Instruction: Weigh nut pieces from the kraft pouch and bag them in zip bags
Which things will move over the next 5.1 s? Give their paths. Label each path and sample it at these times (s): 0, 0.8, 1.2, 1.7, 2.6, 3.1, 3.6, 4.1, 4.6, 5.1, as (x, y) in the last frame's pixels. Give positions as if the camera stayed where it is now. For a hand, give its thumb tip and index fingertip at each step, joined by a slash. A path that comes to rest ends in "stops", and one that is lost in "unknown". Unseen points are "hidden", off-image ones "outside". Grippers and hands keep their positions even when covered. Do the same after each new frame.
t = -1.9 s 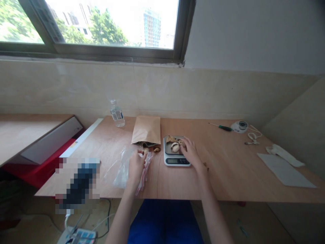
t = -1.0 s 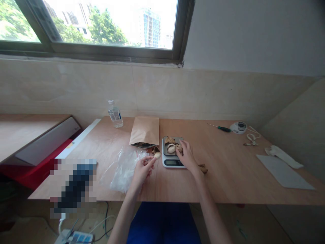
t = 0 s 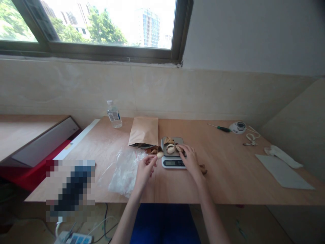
pale oval nut piece: (160, 155) (177, 145) (177, 145) (177, 145) (177, 145) (177, 145) (177, 145) (177, 145) (178, 146) (199, 154)
pale nut piece with dark edge: (179, 148) (203, 152) (204, 155) (204, 156) (204, 156) (204, 156) (204, 156) (205, 155) stops
pale nut piece with dark tip: hidden hidden hidden hidden hidden hidden (144, 149) (142, 146) (168, 147) (185, 147)
left hand: (158, 156)/(158, 157) (176, 144)/(176, 143) (152, 150)/(154, 149) (139, 152)/(141, 147) (144, 146)/(143, 146) (143, 148)/(143, 148) (140, 152)/(138, 154) (136, 153)/(135, 155) (159, 152)/(159, 153) (178, 141)/(179, 142)
right hand: (181, 151)/(177, 146) (204, 153)/(204, 153) (207, 158)/(206, 156) (210, 160)/(206, 156) (210, 160)/(206, 156) (210, 160)/(206, 156) (210, 161)/(206, 156) (211, 160)/(208, 154) (177, 148)/(175, 144) (198, 155)/(196, 155)

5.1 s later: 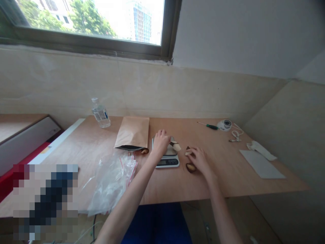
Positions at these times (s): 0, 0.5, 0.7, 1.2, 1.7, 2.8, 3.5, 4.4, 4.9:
clear zip bag with red seal: hidden hidden hidden hidden hidden (132, 167) (137, 162) (144, 165) (144, 164)
pale nut piece with dark tip: (176, 146) (176, 141) (171, 141) (168, 143) (168, 143) (168, 143) (169, 143) (156, 153) hidden
round cream nut piece: (161, 148) (161, 148) (161, 148) (161, 148) (161, 148) (161, 148) (169, 147) (146, 151) (141, 161)
left hand: (169, 140)/(170, 141) (145, 147)/(148, 145) (131, 159)/(135, 157) (123, 174)/(125, 169) (127, 181)/(125, 174) (120, 163)/(125, 157) (132, 155)/(132, 160) (138, 155)/(140, 156) (132, 156)/(136, 158)
right hand: (189, 153)/(187, 153) (175, 150)/(172, 145) (174, 148)/(169, 143) (177, 142)/(176, 135) (176, 144)/(173, 140) (157, 161)/(155, 156) (167, 149)/(169, 142) (146, 156)/(149, 149) (153, 142)/(149, 149)

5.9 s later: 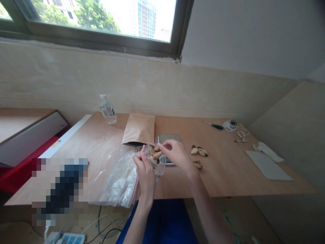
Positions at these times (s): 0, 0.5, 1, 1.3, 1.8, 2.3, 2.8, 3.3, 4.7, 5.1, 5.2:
clear zip bag with red seal: (155, 160) (148, 156) (150, 161) (148, 162) (160, 160) (165, 167) (165, 168) (167, 169) (170, 169) (166, 173) (166, 173)
tan-brown nut piece: (157, 154) (144, 154) hidden hidden hidden hidden hidden hidden hidden hidden hidden
left hand: (143, 153)/(145, 153) (133, 158)/(137, 160) (139, 166)/(142, 169) (129, 165)/(134, 166) (141, 162)/(143, 158) (155, 163)/(158, 160) (149, 159)/(153, 161) (152, 158)/(154, 160) (153, 164)/(153, 163) (156, 168)/(156, 167) (155, 168)/(156, 167)
right hand: (158, 143)/(160, 150) (151, 173)/(159, 144) (153, 167)/(144, 160) (152, 177)/(152, 157) (173, 166)/(170, 152) (178, 167)/(169, 158) (183, 161)/(174, 158) (183, 158)/(178, 162) (185, 160)/(185, 154) (160, 164)/(160, 168) (162, 163)/(161, 168)

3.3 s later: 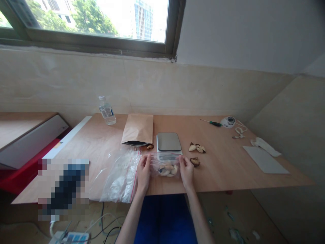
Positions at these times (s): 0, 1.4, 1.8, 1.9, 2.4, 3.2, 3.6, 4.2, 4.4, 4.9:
clear zip bag with red seal: (166, 166) (167, 166) (164, 169) (164, 169) (163, 170) (161, 171) (159, 173) stops
left hand: (151, 155)/(153, 157) (151, 161)/(151, 160) (154, 164)/(154, 163) (153, 165)/(154, 164) (154, 166)/(155, 165) (155, 166)/(157, 165) (152, 165)/(154, 164) (151, 165)/(152, 164) (154, 167)/(155, 166) (150, 165)/(152, 165)
right hand: (180, 155)/(176, 159) (182, 156)/(182, 151) (158, 160)/(158, 165) (160, 159)/(159, 165) (161, 160)/(160, 165) (160, 162)/(159, 166) (160, 163)/(158, 166) (162, 164)/(161, 168) (166, 163)/(164, 171) (171, 164)/(167, 169)

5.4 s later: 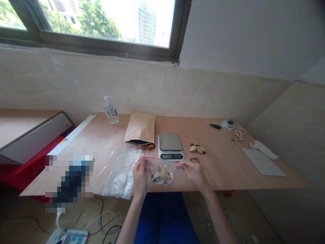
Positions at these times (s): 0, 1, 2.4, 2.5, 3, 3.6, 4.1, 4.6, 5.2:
clear zip bag with red seal: (162, 174) hidden (194, 138) stops
pale nut piece with dark edge: (201, 150) (201, 150) (173, 139) (176, 137) stops
large dark brown nut piece: (195, 161) (195, 161) hidden hidden (194, 160) (194, 162) (193, 159) (190, 156) (174, 144)
small reddish-brown nut piece: (151, 146) (151, 146) (151, 146) (151, 146) (151, 146) (158, 144) (167, 144) stops
left hand: (143, 158)/(146, 166) (145, 159)/(151, 162) (150, 162)/(154, 168) (149, 161)/(153, 165) (150, 150)/(152, 145) (156, 146)/(156, 146) (150, 144)/(151, 141) (138, 146)/(142, 141) (137, 144)/(140, 141)

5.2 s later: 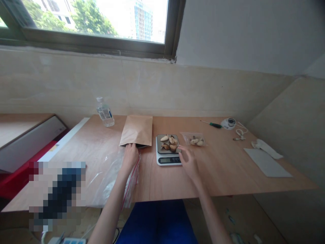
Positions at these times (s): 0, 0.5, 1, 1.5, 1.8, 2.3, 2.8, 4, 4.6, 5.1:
clear zip bag with red seal: hidden hidden hidden hidden hidden hidden hidden (129, 184) (146, 175) (144, 185)
small reddish-brown nut piece: (166, 146) (166, 146) (166, 146) (166, 146) (166, 146) (163, 147) (192, 161) (195, 166) stops
tan wedge-shaped nut piece: hidden hidden hidden hidden hidden (135, 150) (164, 145) stops
left hand: (134, 147)/(137, 144) (139, 146)/(140, 144) (140, 145)/(139, 144) (141, 145)/(140, 144) (140, 145)/(137, 144) (140, 152)/(136, 147) (165, 146)/(163, 140) (135, 185)/(138, 185) (152, 185)/(155, 170) (149, 181)/(150, 179)
right hand: (181, 153)/(178, 149) (191, 160)/(186, 157) (193, 160)/(188, 157) (192, 160)/(188, 158) (177, 155)/(174, 150) (162, 147)/(159, 146) (188, 160)/(187, 155) (184, 175)/(179, 171) (156, 178)/(151, 174) (153, 184)/(145, 184)

